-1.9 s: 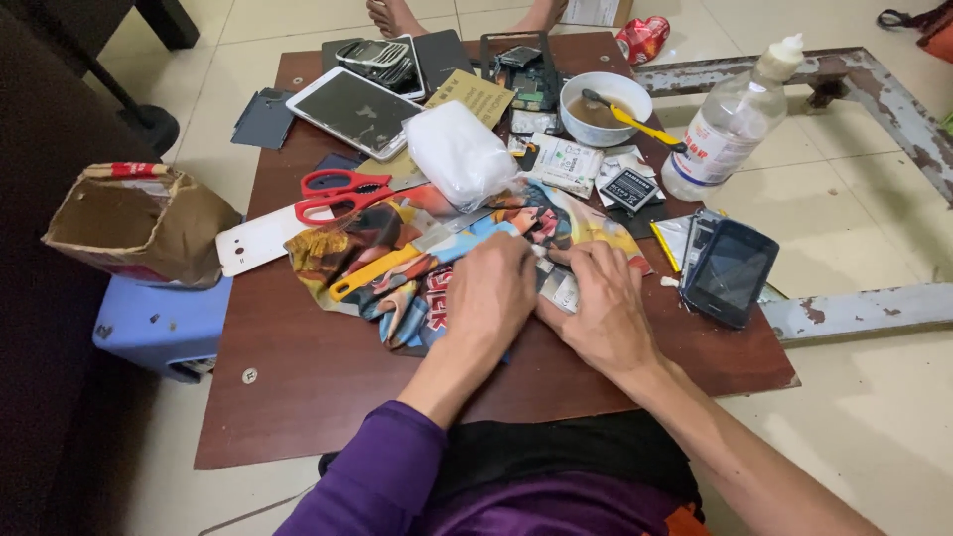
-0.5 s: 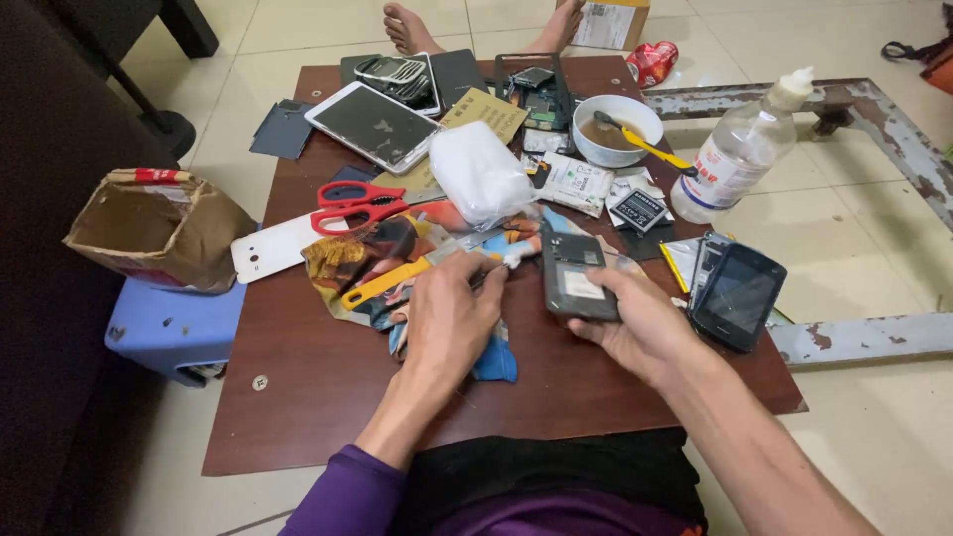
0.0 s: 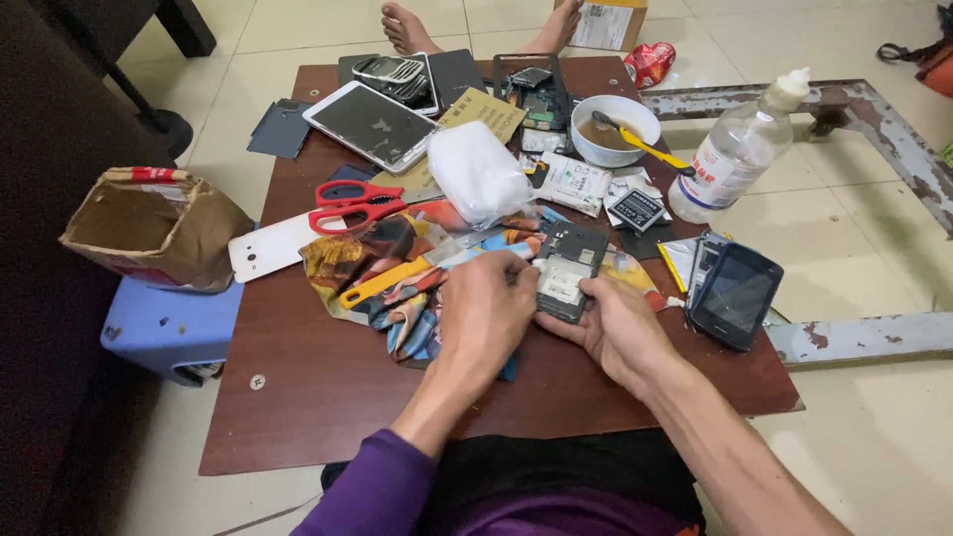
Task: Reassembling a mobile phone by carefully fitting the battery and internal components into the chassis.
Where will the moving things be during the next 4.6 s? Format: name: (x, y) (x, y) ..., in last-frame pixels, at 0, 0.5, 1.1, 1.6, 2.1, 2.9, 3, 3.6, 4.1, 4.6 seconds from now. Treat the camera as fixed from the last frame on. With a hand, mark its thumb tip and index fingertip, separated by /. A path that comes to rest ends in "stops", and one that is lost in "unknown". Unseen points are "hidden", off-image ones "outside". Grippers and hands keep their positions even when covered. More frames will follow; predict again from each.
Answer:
white smartphone without back cover: (569, 271) (577, 250) (563, 260) (570, 255) (614, 251) (583, 273) (580, 273) (558, 294) (585, 311) (595, 293)
tweezers with small white cotton wad: (536, 265) hidden hidden hidden (525, 269) (569, 286) (548, 275) (509, 289) (503, 296) (566, 281)
left hand: (531, 273)/(532, 279) (574, 268)/(569, 276) (531, 274)/(531, 281) (551, 297)/(554, 297) (527, 275)/(534, 275) (560, 302)/(561, 298) (544, 288)/(544, 283) (530, 278)/(535, 274) (528, 288)/(532, 284) (561, 294)/(561, 288)
right hand: (583, 271)/(575, 268) (577, 278)/(567, 272) (580, 269)/(571, 263) (566, 258)/(622, 229) (627, 259)/(618, 266) (598, 284)/(596, 300) (591, 272)/(596, 294) (595, 313)/(554, 273) (568, 322)/(567, 290) (594, 308)/(589, 295)

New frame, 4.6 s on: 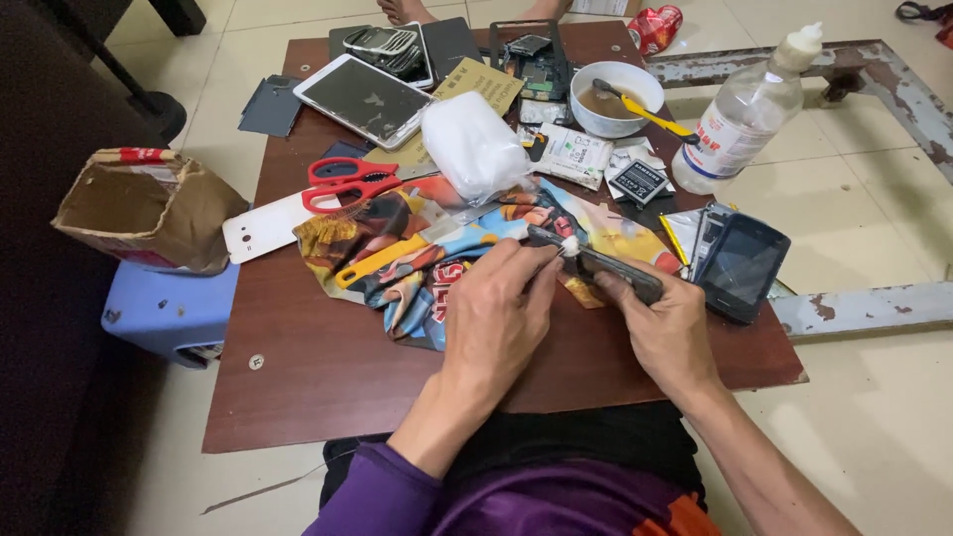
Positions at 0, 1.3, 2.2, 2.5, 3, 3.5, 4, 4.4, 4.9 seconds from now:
white smartphone without back cover: (596, 264) (581, 263) (556, 247) (550, 272) (548, 269) (548, 269) (553, 263) (560, 239) (561, 240)
tweezers with small white cotton wad: (564, 250) (571, 250) (543, 247) (544, 250) (548, 252) (547, 261) (512, 251) (531, 234) (569, 240)
left hand: (559, 264)/(558, 258) (559, 269)/(561, 265) (536, 261)/(540, 257) (532, 265)/(535, 259) (537, 267)/(537, 249) (537, 269)/(542, 259) (501, 257)/(506, 256) (522, 242)/(527, 237) (564, 248)/(563, 248)
right hand: (594, 280)/(589, 266) (584, 276)/(575, 269) (559, 266)/(551, 234) (557, 247)/(553, 240) (569, 240)/(561, 253) (562, 249)/(549, 262) (558, 296)/(566, 251) (572, 262)/(587, 260) (568, 263)/(590, 278)

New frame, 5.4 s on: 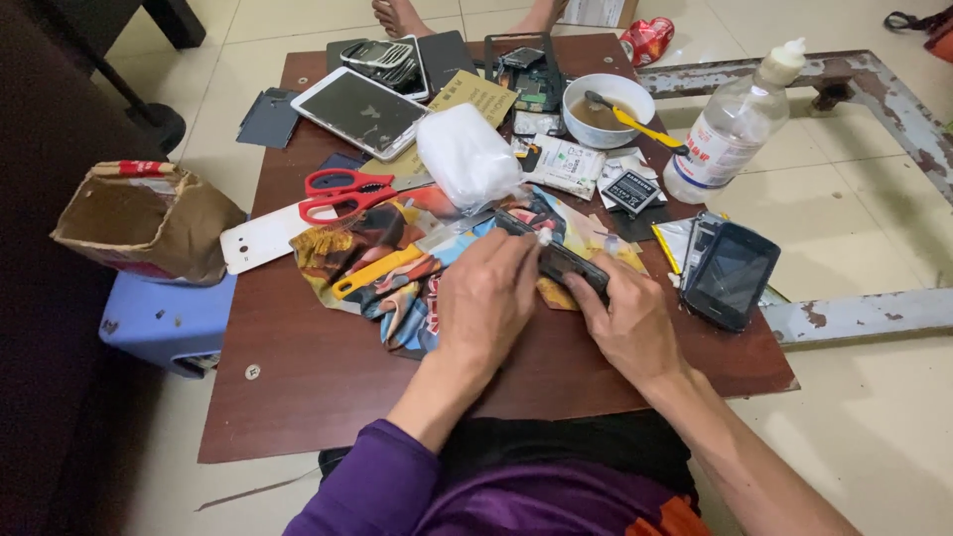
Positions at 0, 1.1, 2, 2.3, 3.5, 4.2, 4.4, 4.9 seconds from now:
tweezers with small white cotton wad: (543, 238) (580, 258) (579, 254) (586, 262) (519, 224) (489, 215) (509, 220) (512, 217)
left hand: (536, 249)/(536, 250) (575, 268)/(570, 272) (568, 267)/(562, 272) (579, 279)/(569, 284) (516, 234)/(513, 239) (488, 220)/(490, 218) (507, 228)/(507, 226) (507, 228)/(509, 228)

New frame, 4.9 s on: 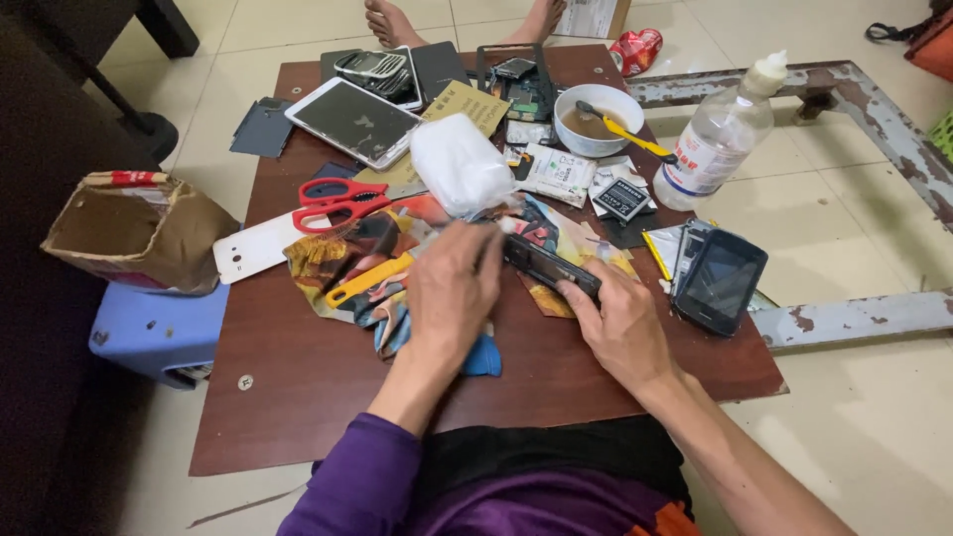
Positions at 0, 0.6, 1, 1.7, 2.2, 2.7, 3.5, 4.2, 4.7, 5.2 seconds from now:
white smartphone without back cover: (551, 268) (552, 266) (550, 262) (540, 243) (543, 243) (536, 244) (536, 242) (538, 244) (533, 247) (529, 245)
tweezers with small white cotton wad: (503, 226) (503, 228) (494, 226) (500, 205) (509, 208) (493, 209) (504, 218) (509, 221) (499, 217) (486, 217)
left hand: (499, 238)/(501, 237) (501, 237)/(503, 235) (490, 232)/(490, 232) (491, 213)/(492, 213) (499, 221)/(499, 218) (485, 219)/(485, 216) (499, 229)/(497, 228) (505, 232)/(503, 232) (493, 228)/(491, 230) (480, 225)/(481, 228)
right hand: (559, 282)/(577, 288) (560, 279)/(579, 289) (563, 279)/(580, 290) (551, 259)/(556, 237) (548, 254)/(547, 233) (546, 253)/(541, 226) (548, 251)/(540, 227) (547, 255)/(538, 234) stops

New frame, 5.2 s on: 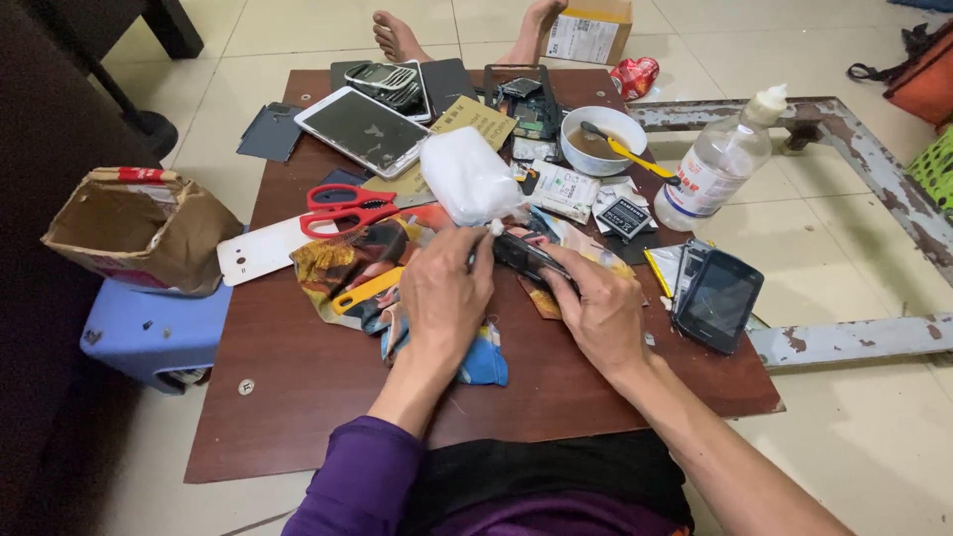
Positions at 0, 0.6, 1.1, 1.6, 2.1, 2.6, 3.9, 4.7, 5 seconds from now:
tweezers with small white cotton wad: (493, 231) (503, 239) (507, 251) (498, 245) (500, 250) (496, 248) (482, 234) (495, 248) (452, 242)
left hand: (488, 239)/(488, 241) (499, 248)/(499, 248) (504, 263)/(502, 264) (494, 255)/(494, 255) (498, 258)/(497, 258) (490, 256)/(493, 255) (478, 248)/(479, 244) (492, 258)/(494, 259) (447, 253)/(449, 253)

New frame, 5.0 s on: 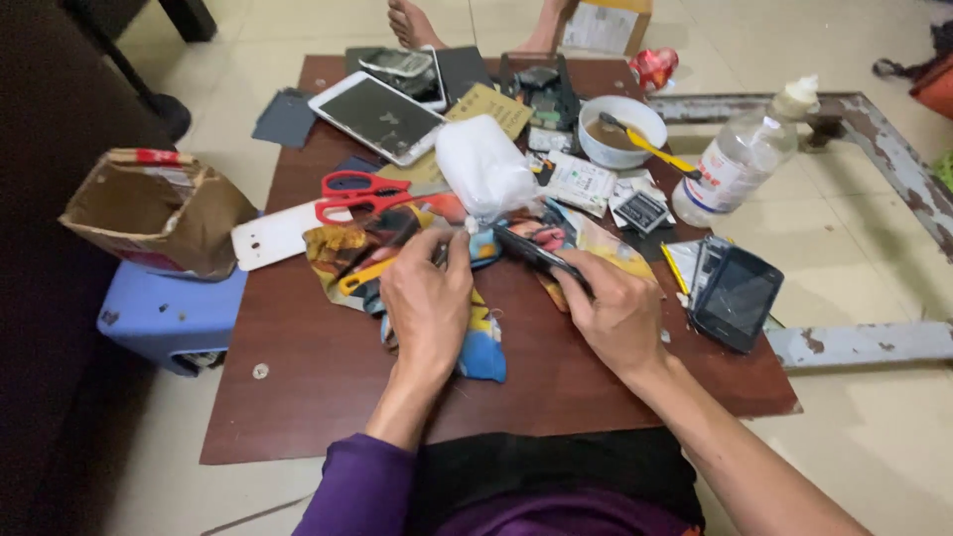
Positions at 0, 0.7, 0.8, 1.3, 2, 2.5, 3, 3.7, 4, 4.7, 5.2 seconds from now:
white smartphone without back cover: (542, 258) (528, 236) (527, 239) (529, 245) (532, 250) stops
tweezers with small white cotton wad: (466, 229) (501, 260) (502, 261) (512, 269) (519, 271) (479, 253) (503, 240) (505, 239) (492, 231) (501, 238) (489, 231)
left hand: (461, 241)/(463, 241) (490, 272)/(493, 270) (489, 266)/(493, 264) (500, 278)/(504, 273) (507, 282)/(511, 280) (477, 251)/(478, 250) (505, 249)/(503, 248) (507, 249)/(502, 253) (489, 243)/(487, 246) (503, 250)/(503, 249) (487, 242)/(487, 243)
right hand: (559, 270)/(556, 263) (548, 242)/(535, 234) (529, 255)/(529, 239) (520, 265)/(528, 263) (526, 268)/(532, 266) (535, 256)/(534, 242) (530, 258)/(528, 249) stops

